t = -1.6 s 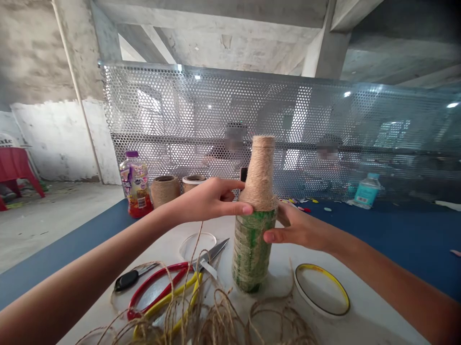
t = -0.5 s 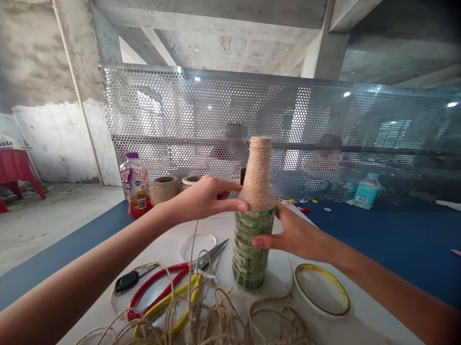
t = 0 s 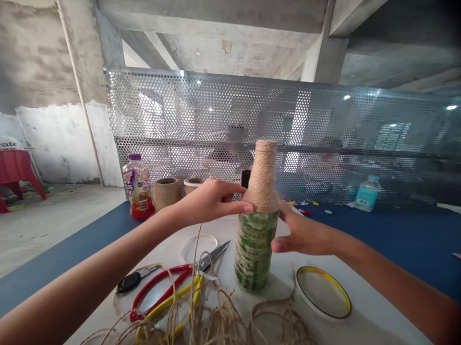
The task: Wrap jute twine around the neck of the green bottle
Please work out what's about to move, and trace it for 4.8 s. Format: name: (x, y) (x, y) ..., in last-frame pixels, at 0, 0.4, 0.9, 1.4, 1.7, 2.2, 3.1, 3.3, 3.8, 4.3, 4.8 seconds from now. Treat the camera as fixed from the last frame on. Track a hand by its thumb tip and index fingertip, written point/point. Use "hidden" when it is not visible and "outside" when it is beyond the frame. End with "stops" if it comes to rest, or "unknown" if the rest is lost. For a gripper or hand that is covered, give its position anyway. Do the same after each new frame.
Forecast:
left hand: (255, 210)/(250, 202) (256, 209)/(252, 204) (261, 214)/(243, 205) (262, 215)/(237, 211) (254, 216)/(252, 199) (252, 213)/(249, 198) (254, 210)/(254, 199) (253, 210)/(253, 199) (252, 206)/(249, 193) (250, 204)/(250, 192) (258, 209)/(245, 197)
right hand: (264, 250)/(250, 198) (259, 233)/(248, 198) (256, 234)/(251, 199) (256, 247)/(250, 197) (263, 238)/(250, 198) (260, 238)/(252, 195) (273, 244)/(253, 194) (259, 242)/(254, 197) (263, 230)/(256, 192) (264, 223)/(253, 191) (259, 222)/(259, 198)

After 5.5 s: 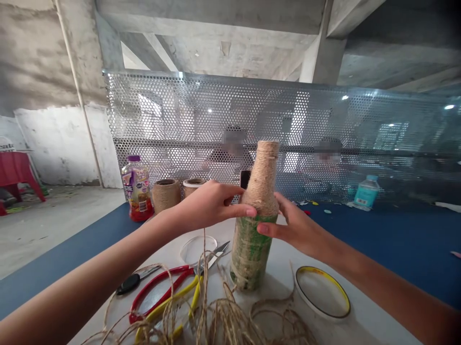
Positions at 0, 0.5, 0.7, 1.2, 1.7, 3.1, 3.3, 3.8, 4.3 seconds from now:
loose jute twine: (215, 320) (219, 320) (220, 318) (220, 319) (220, 317) (222, 313) (223, 318) (220, 325) (222, 321)
left hand: (257, 213)/(239, 209) (260, 217)/(242, 208) (255, 221)/(239, 210) (253, 219)/(247, 207) (255, 217)/(249, 204) (253, 211)/(244, 206) stops
right hand: (258, 227)/(253, 199) (255, 240)/(249, 197) (258, 239)/(243, 198) (255, 239)/(247, 200) (259, 248)/(249, 198) (259, 233)/(249, 195) (266, 233)/(250, 193) (258, 235)/(245, 197) (259, 231)/(249, 196)

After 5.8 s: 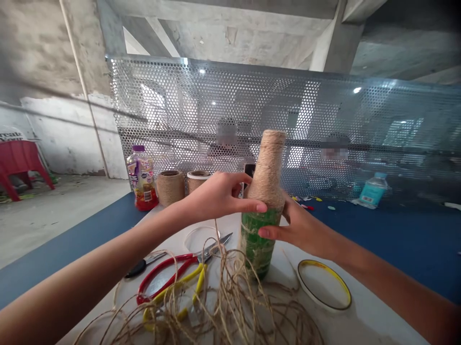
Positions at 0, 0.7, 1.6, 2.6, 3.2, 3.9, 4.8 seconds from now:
left hand: (267, 211)/(255, 195) (266, 215)/(251, 201) (266, 214)/(249, 201) (260, 204)/(254, 192) (267, 210)/(240, 203) (257, 211)/(251, 195) (258, 206)/(249, 195)
right hand: (260, 230)/(256, 191) (267, 228)/(251, 191) (264, 241)/(254, 194) (262, 224)/(256, 193) (259, 232)/(254, 195) (269, 229)/(254, 192) (261, 227)/(254, 192)

